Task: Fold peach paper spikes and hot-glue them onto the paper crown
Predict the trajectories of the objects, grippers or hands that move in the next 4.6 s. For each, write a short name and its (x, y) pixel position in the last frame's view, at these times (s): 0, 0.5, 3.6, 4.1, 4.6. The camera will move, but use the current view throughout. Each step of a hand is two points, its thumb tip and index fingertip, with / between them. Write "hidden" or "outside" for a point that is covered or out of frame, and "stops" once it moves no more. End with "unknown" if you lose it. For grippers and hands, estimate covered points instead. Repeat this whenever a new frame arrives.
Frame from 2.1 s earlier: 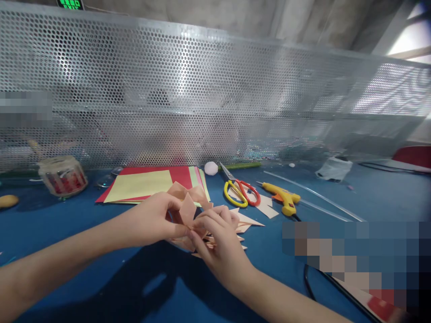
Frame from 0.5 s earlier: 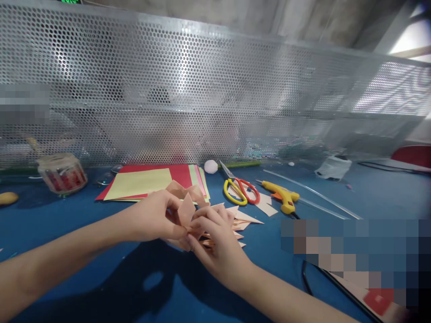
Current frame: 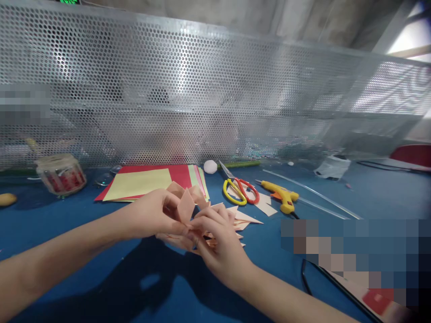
yellow hot glue gun: (283, 195) (283, 195) hidden (270, 171) (251, 208)
peach paper crown: (183, 216) (183, 218) (168, 226) stops
folded peach paper spike: (186, 206) (186, 199) (150, 225) hidden hidden
left hand: (193, 232)/(185, 230) (194, 214)/(181, 228) (166, 204)/(149, 227) (148, 222)/(145, 248) unknown

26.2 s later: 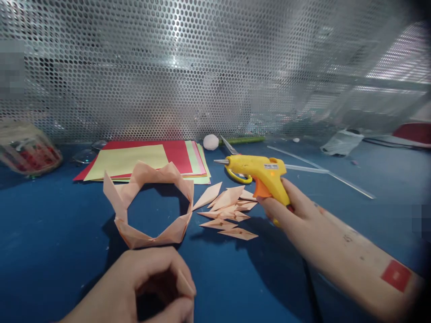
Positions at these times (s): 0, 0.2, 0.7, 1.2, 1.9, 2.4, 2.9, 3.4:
yellow hot glue gun: (261, 171) (268, 168) (274, 181) (246, 228) (249, 255) (249, 261) (252, 267) (253, 269)
folded peach paper spike: (187, 289) (187, 287) (179, 279) (186, 279) stops
left hand: (181, 293)/(188, 306) (191, 268)/(183, 286) (191, 270)/(189, 281) (192, 272)/(196, 275) (188, 276)/(188, 282) (191, 271)/(191, 277) (191, 273)/(189, 279) (190, 277)/(190, 280)
right hand: (262, 193)/(260, 196) (258, 188)/(262, 195) (263, 207)/(267, 209) (244, 243)/(244, 233) (241, 249)/(251, 261) (239, 251)/(256, 262) (240, 251)/(260, 264) (239, 254)/(261, 267)

